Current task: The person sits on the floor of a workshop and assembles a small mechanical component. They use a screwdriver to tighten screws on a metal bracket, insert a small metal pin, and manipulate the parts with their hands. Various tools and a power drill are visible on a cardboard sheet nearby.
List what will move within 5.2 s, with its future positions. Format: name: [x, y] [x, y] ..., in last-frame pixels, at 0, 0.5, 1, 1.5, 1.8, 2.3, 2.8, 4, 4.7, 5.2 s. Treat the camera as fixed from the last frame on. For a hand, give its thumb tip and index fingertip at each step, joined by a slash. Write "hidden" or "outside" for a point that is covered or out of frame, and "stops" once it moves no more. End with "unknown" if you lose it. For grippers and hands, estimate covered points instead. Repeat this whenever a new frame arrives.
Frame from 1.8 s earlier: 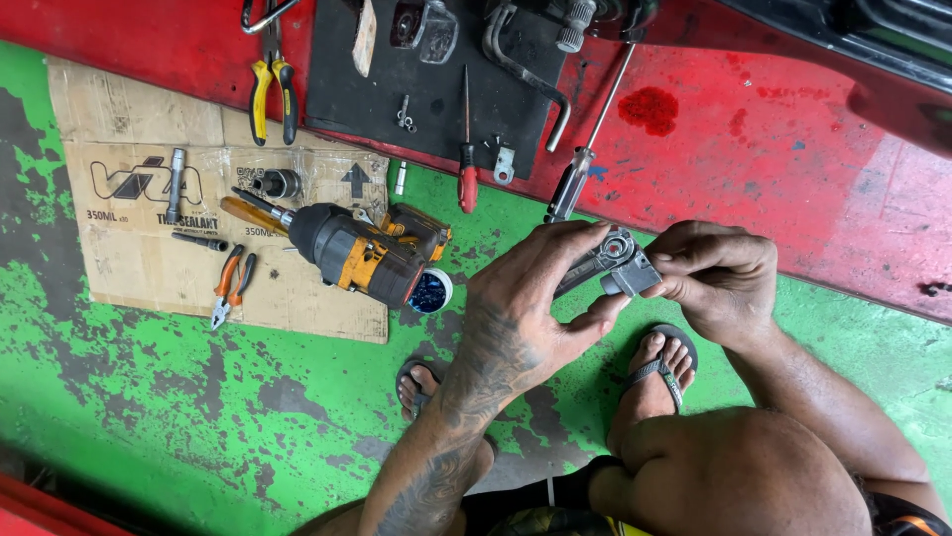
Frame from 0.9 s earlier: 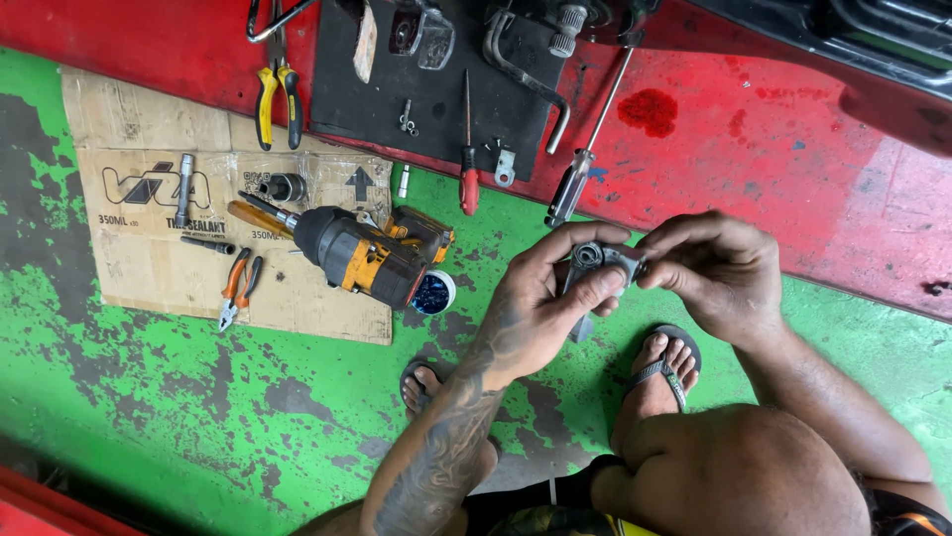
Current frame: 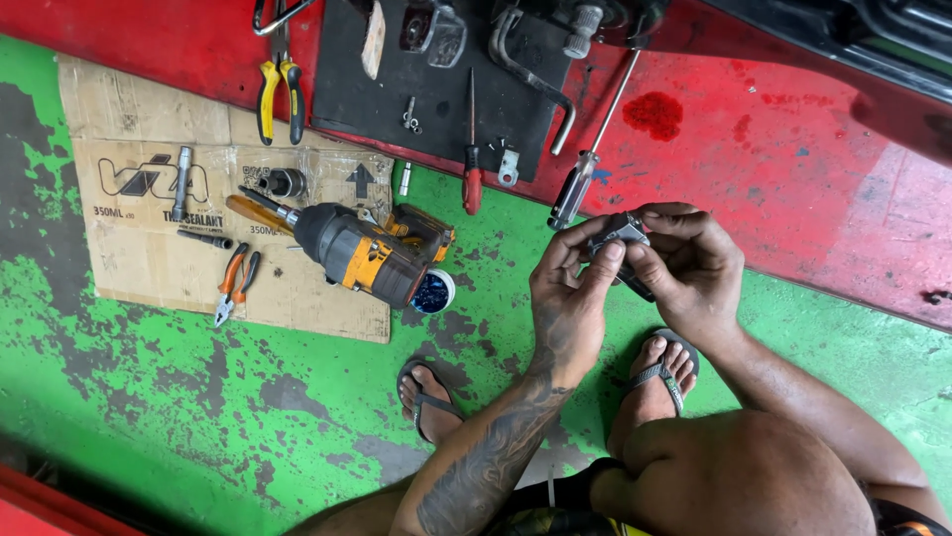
grey metal bracket assembly: [622, 247] [643, 253] [642, 249] [655, 259] [651, 256] [644, 261] [648, 267] [666, 273] [662, 267] [673, 273]
small silver metal plate: [509, 167] [509, 158] [544, 161] [652, 236] [649, 233] [651, 240] [621, 253] [598, 260] [594, 246] [656, 260]
left hand: [618, 246]/[607, 220] [521, 168]/[501, 148] [547, 183]/[535, 173] [625, 254]/[625, 240] [615, 245]/[631, 227] [618, 256]/[637, 234] [595, 264]/[601, 234] [632, 260]/[627, 246] [620, 259]/[619, 224] [626, 279]/[624, 254]
right hand: [637, 251]/[652, 220] [656, 249]/[673, 230] [649, 261]/[669, 228] [636, 263]/[655, 236] [634, 266]/[649, 235] [629, 277]/[644, 246] [628, 285]/[652, 245] [636, 271]/[639, 251] [640, 272]/[643, 255] [651, 279]/[655, 252]

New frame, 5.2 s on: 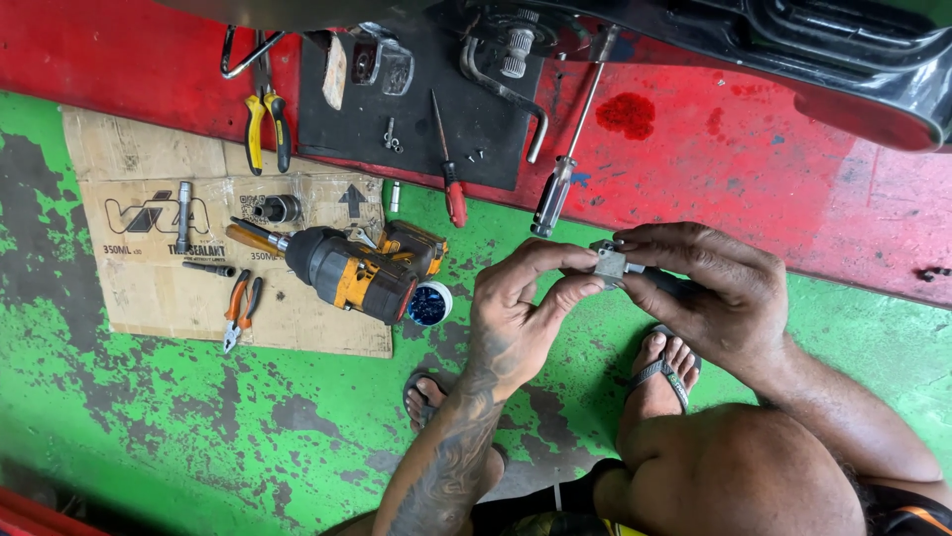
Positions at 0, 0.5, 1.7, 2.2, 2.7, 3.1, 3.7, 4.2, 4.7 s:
grey metal bracket assembly: [643, 272] [639, 274] [633, 277] [630, 282] [631, 282] [612, 277] [607, 288] [638, 284] [626, 304]
small silver metal plate: [610, 265] [606, 267] [604, 272] [601, 277] [598, 271] [599, 272] [593, 272] [603, 280] [615, 311]
left hand: [597, 282]/[592, 258] [590, 278]/[590, 263] [580, 285]/[591, 272] [580, 288]/[587, 273] [580, 285]/[584, 275] [587, 281]/[602, 258] [585, 288]/[591, 266] [592, 304]/[602, 278] [596, 323]/[601, 286]
right hand: [623, 280]/[624, 253] [615, 288]/[620, 255] [614, 292]/[619, 255] [612, 294]/[616, 260] [609, 295]/[619, 255] [609, 295]/[612, 251] [610, 292]/[600, 259] [616, 317]/[608, 262] [621, 330]/[621, 289]

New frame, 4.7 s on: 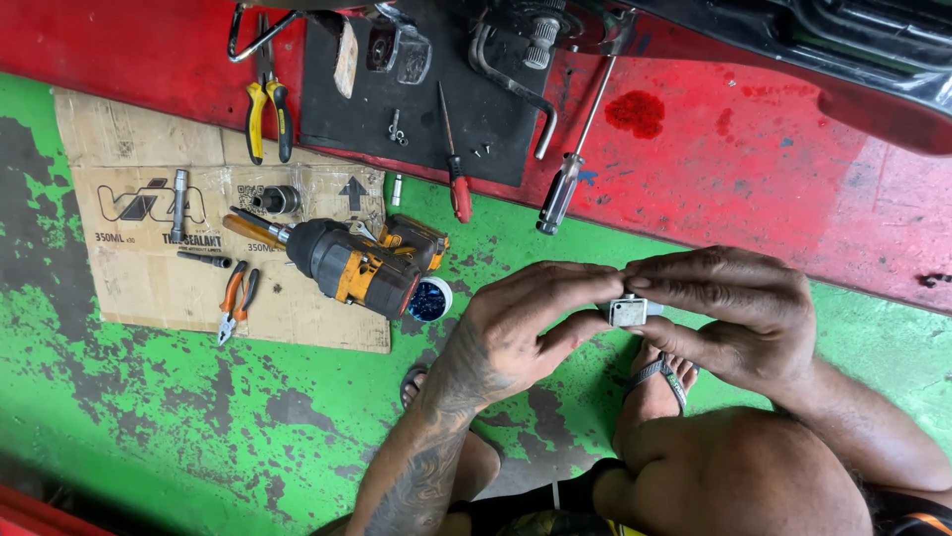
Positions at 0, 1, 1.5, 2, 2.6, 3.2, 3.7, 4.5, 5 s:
grey metal bracket assembly: [640, 305] [638, 297] [640, 295] [647, 302] [631, 288] [631, 284] [641, 280] [643, 309] [638, 318]
small silver metal plate: [628, 311] [636, 326] [637, 333] [642, 338] hidden hidden hidden [634, 329] [628, 327]
left hand: [609, 323]/[616, 285] [629, 335]/[634, 310] [630, 338]/[628, 316] [629, 351]/[633, 332] [621, 341]/[626, 333] [630, 339]/[630, 315] [628, 340]/[633, 316] [626, 338]/[626, 323] [614, 343]/[608, 333]
right hand: [633, 331]/[635, 289] [646, 333]/[645, 306] [661, 335]/[649, 317] [677, 349]/[668, 337] [659, 332]/[637, 320] [656, 321]/[645, 315] [666, 333]/[656, 319] [656, 350]/[644, 324] [651, 349]/[636, 326]

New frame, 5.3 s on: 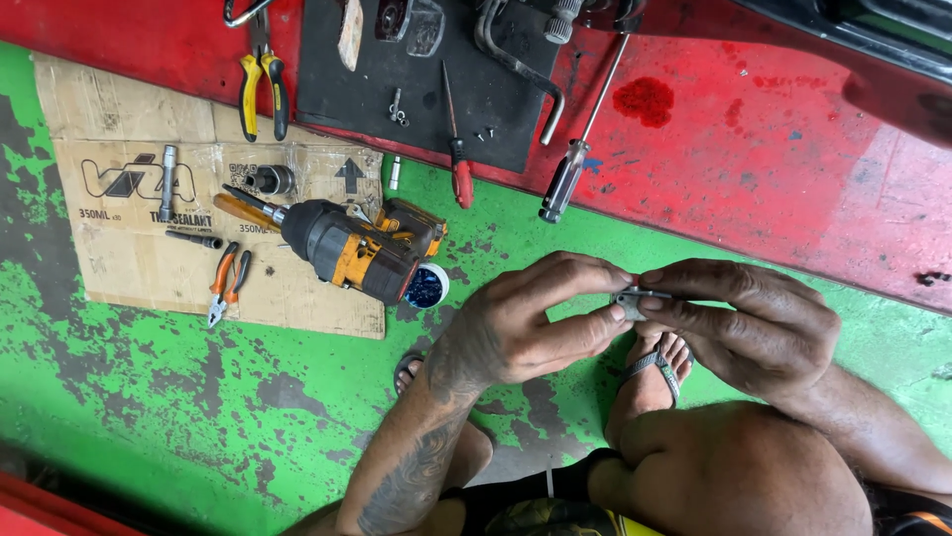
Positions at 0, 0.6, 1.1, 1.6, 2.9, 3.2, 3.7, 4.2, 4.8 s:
grey metal bracket assembly: [646, 298] [654, 290] [652, 291] [643, 278] [639, 249] [645, 244] [637, 239] [635, 245] [643, 255]
small silver metal plate: [631, 305] [613, 283] [613, 286] [609, 272] [625, 251] [628, 246] [628, 243] [626, 250] [616, 254]
small silver screw: [489, 131] [489, 131] [489, 131] [489, 131] hidden hidden hidden [622, 243] [610, 250]
left hand: [623, 325]/[617, 308] [612, 294]/[603, 282] [608, 279]/[605, 269] [601, 285]/[608, 263] [492, 135]/[491, 130] [513, 147]/[515, 139] [620, 225]/[614, 224] [618, 242]/[616, 237] [611, 249]/[604, 245]
right hand: [651, 327]/[646, 308] [653, 325]/[631, 265] [616, 323]/[623, 248] [610, 296]/[618, 264] [620, 263]/[639, 242] [623, 259]/[640, 236] [625, 239]/[642, 236] [625, 247]/[641, 244] [619, 264]/[628, 243]

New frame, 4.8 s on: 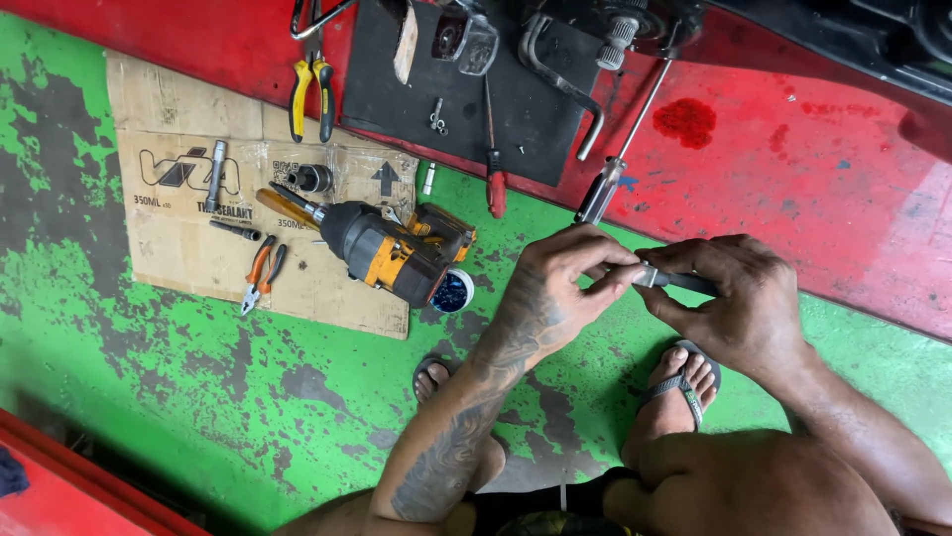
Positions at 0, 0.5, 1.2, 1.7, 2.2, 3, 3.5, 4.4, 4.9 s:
grey metal bracket assembly: [672, 278] [683, 267] [689, 263] [664, 276] [661, 280] [659, 279] [655, 275] [645, 278] [642, 280]
small silver metal plate: [646, 275] [657, 262] [674, 259] [650, 274] [648, 279] [647, 277] [641, 272] [631, 277] [627, 275]
large screwdriver with dark clear handle: [608, 174] [608, 174] [470, 249] [578, 395] [600, 380] [587, 395] [606, 365] [608, 303] [615, 283]
small silver screw: [640, 271] [648, 257] [664, 257] [640, 273] hidden hidden hidden hidden hidden
left hand: [641, 271]/[634, 266] [640, 246]/[628, 244] [505, 263]/[473, 234] [560, 485]/[534, 454] [530, 512]/[560, 407] [565, 472]/[556, 412] [636, 448]/[603, 353] [521, 282]/[646, 284] [553, 277]/[610, 234]
right hand: [647, 285]/[658, 265] [659, 266]/[676, 254] [671, 264]/[672, 244] [649, 275]/[646, 255] [648, 280]/[645, 257] [644, 280]/[643, 253] [643, 278]/[639, 252] [639, 282]/[634, 257] [633, 286]/[631, 259]

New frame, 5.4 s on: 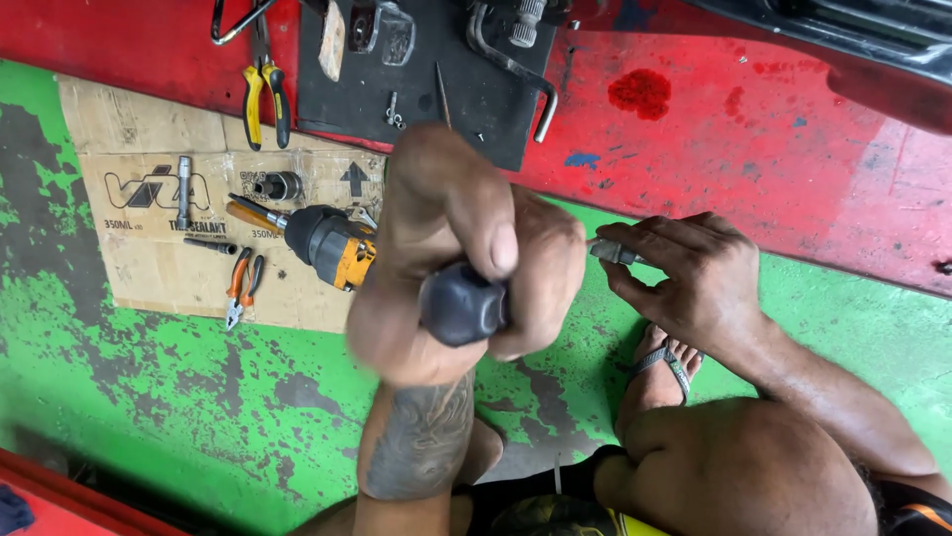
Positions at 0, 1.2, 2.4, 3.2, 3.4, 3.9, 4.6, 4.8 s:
grey metal bracket assembly: [619, 253] hidden [634, 249] [634, 292] [629, 305] [679, 297] [678, 303] [669, 302]
small silver metal plate: [605, 250] hidden [642, 219] [645, 259] [637, 259] [643, 255] stops
large screwdriver with dark clear handle: [473, 301] [495, 367] [550, 194] [593, 257] [585, 245] [454, 411] [468, 411] [496, 406]
left hand: [429, 285]/[512, 276] [436, 382]/[564, 395] [561, 204]/[576, 167] [639, 260]/[617, 243] [638, 273]/[613, 233] outside/[376, 506] [451, 532]/[447, 473] [472, 502]/[424, 456]
right hand: [605, 260]/[603, 234] [626, 270]/[611, 250] [640, 243]/[645, 187] [644, 302]/[632, 231] [658, 291]/[628, 239] [696, 233]/[620, 232] [688, 239]/[631, 248] [683, 241]/[629, 247]

